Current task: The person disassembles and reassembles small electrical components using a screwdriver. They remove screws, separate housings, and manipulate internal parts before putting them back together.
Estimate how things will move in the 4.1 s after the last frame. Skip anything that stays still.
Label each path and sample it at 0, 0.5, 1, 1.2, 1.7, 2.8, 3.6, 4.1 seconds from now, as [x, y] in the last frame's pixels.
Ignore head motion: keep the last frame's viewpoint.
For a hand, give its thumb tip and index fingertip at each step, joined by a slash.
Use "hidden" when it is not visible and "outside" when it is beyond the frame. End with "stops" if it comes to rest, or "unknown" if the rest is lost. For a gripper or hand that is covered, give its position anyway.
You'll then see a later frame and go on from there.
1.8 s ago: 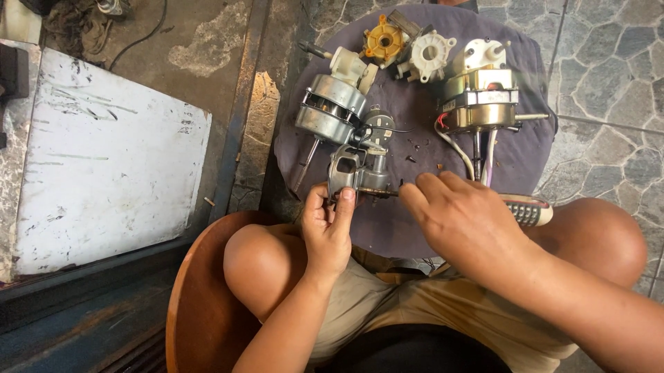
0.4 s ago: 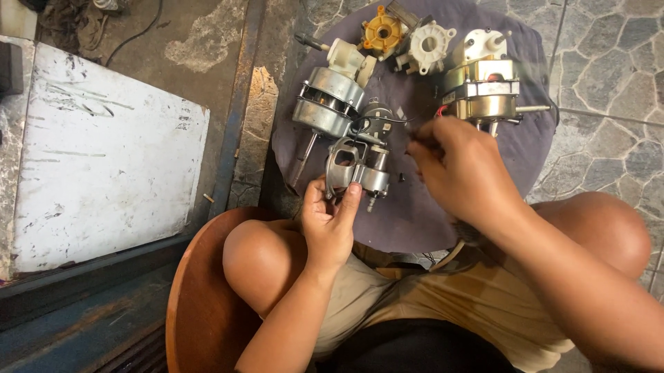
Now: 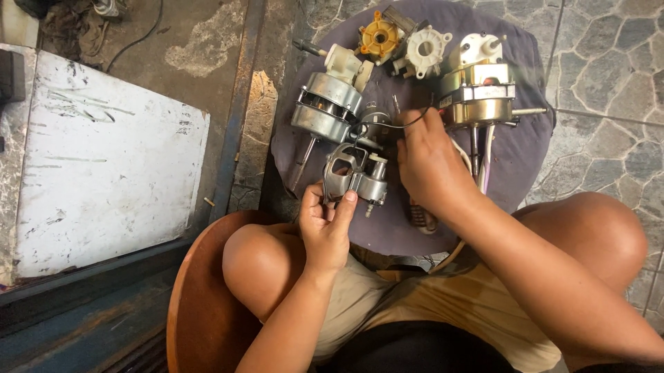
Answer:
red-handled screwdriver: [415, 197] [401, 134] [401, 134] [401, 134] [415, 182] [449, 216] [422, 201] [516, 193]
silver motor end housing: [341, 172] [352, 173] [356, 181] [349, 178] stops
small silver metal gearbox: [372, 186] [384, 181] [387, 187] [379, 184] [376, 180] [377, 184] [375, 180] [376, 178]
left hand: [353, 194]/[339, 194] [362, 192]/[351, 193] [373, 202]/[358, 189] [363, 196]/[352, 188] [358, 192]/[348, 185] [358, 196]/[347, 186] stops
right hand: [402, 145]/[404, 123] [377, 220]/[382, 172] [386, 207]/[383, 173] [401, 192]/[398, 168] [401, 202]/[411, 164] [465, 219]/[446, 204] [461, 211]/[453, 215] [442, 192]/[434, 201]

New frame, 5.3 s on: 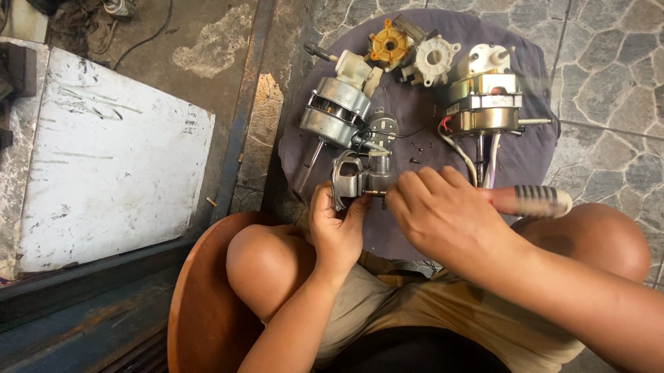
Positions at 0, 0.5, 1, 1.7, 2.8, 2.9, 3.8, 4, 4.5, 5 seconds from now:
red-handled screwdriver: [496, 199] [429, 146] [403, 126] [421, 146] stops
left hand: [365, 193]/[349, 192] [368, 194]/[353, 191] [366, 192]/[351, 188] [372, 195]/[357, 192] [385, 199]/[358, 201] [388, 195]/[358, 195] [378, 192]/[352, 191] [375, 198]/[349, 194] [379, 194]/[352, 188] [380, 191]/[353, 189]
right hand: [412, 201]/[410, 207] [423, 160]/[440, 151] [409, 149]/[408, 142] [379, 194]/[377, 188] [383, 198]/[387, 181] [381, 201]/[383, 187] [374, 196]/[377, 191] [377, 192]/[380, 185] [375, 199]/[382, 190] [373, 199]/[380, 187]

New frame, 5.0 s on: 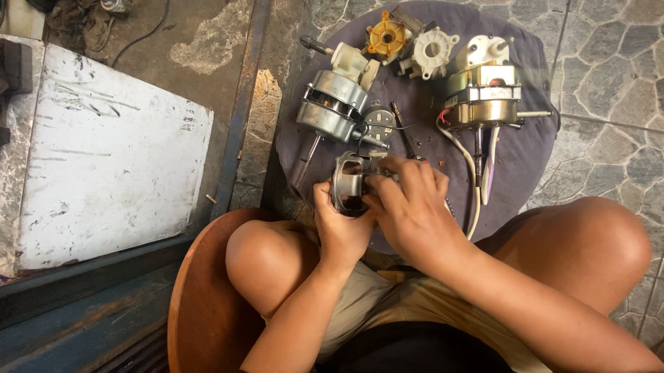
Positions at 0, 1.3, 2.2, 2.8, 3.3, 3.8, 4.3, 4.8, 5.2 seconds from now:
right hand: [367, 196]/[374, 183] [369, 193]/[372, 185] [371, 195]/[377, 190] [376, 197]/[375, 194] [376, 195]/[375, 193] [376, 194]/[377, 189] [375, 194]/[377, 188] [380, 195]/[376, 191] [380, 191]/[379, 189]

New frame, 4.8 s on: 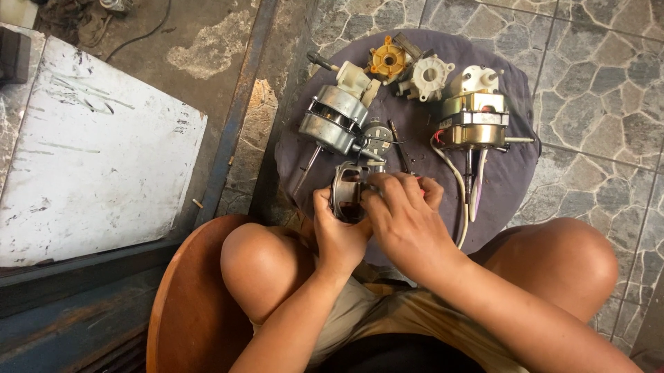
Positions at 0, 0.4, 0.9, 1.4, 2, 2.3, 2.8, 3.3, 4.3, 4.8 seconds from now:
small silver metal gearbox: [370, 179] [371, 181] [369, 180] [370, 178] [369, 182] [371, 182] [372, 181] [376, 183] [386, 189] [379, 197]
left hand: [368, 199]/[345, 198] [369, 200]/[346, 199] [372, 203]/[346, 200] [366, 200]/[345, 198] [372, 201]/[354, 194] [371, 201]/[353, 193] [372, 200]/[356, 193] [380, 205]/[358, 189] [380, 203]/[356, 186] [391, 209]/[353, 192]
right hand: [372, 205]/[369, 201] [372, 201]/[371, 199] [368, 203]/[368, 198] [367, 200]/[373, 193] [371, 203]/[373, 200] [372, 203]/[372, 200] [369, 202]/[373, 197] [375, 202]/[377, 198] [374, 209]/[379, 203] [387, 208]/[392, 203]

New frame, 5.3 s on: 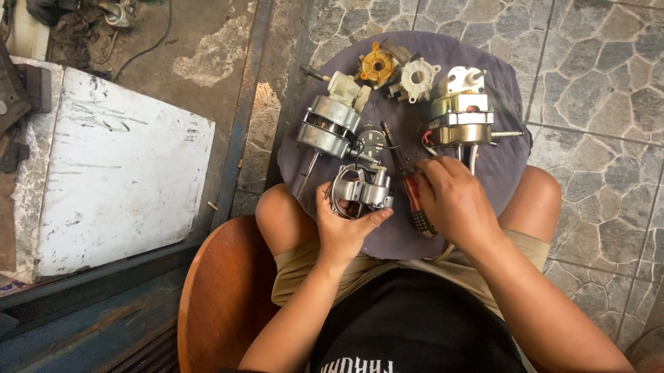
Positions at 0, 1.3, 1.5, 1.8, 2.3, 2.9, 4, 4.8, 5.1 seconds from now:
silver motor end housing: [348, 192] [361, 195] [356, 194] [347, 194] [350, 188] stops
small silver metal gearbox: [376, 193] [415, 190] [398, 197] [451, 183] [383, 199] [382, 203] [377, 207] stops
left hand: [390, 212]/[344, 182] [349, 202]/[344, 184] [354, 202]/[349, 187] [355, 205]/[345, 202] [349, 207]/[349, 197] [356, 210]/[356, 191] [351, 204]/[361, 184] [350, 211]/[357, 177] [355, 213]/[356, 179]
right hand: [419, 175]/[416, 168] [420, 206]/[421, 172] [399, 216]/[410, 181] [452, 198]/[460, 167] [386, 220]/[392, 184] [384, 227]/[389, 190] [376, 224]/[385, 190] [372, 225]/[380, 192] [371, 225]/[379, 192]

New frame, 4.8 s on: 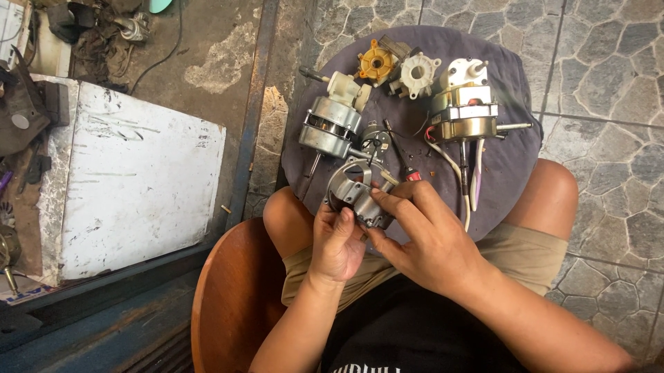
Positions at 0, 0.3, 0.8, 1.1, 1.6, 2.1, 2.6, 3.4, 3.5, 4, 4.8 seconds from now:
left hand: [349, 210]/[357, 177] [354, 213]/[356, 179] [358, 221]/[356, 180] [373, 229]/[349, 176] [380, 218]/[346, 185] [383, 215]/[347, 183] [388, 214]/[346, 177] [380, 217]/[341, 187] [379, 217]/[341, 187] [388, 232]/[346, 187] [385, 218]/[351, 185]
right hand: [371, 224]/[377, 191] [370, 224]/[376, 191] [371, 223]/[375, 190] [368, 224]/[374, 190] [365, 214]/[364, 190] [366, 215]/[364, 189] [365, 215]/[364, 188] [401, 204]/[397, 188] [388, 217]/[387, 194] [377, 224]/[368, 198] [382, 216]/[365, 197]

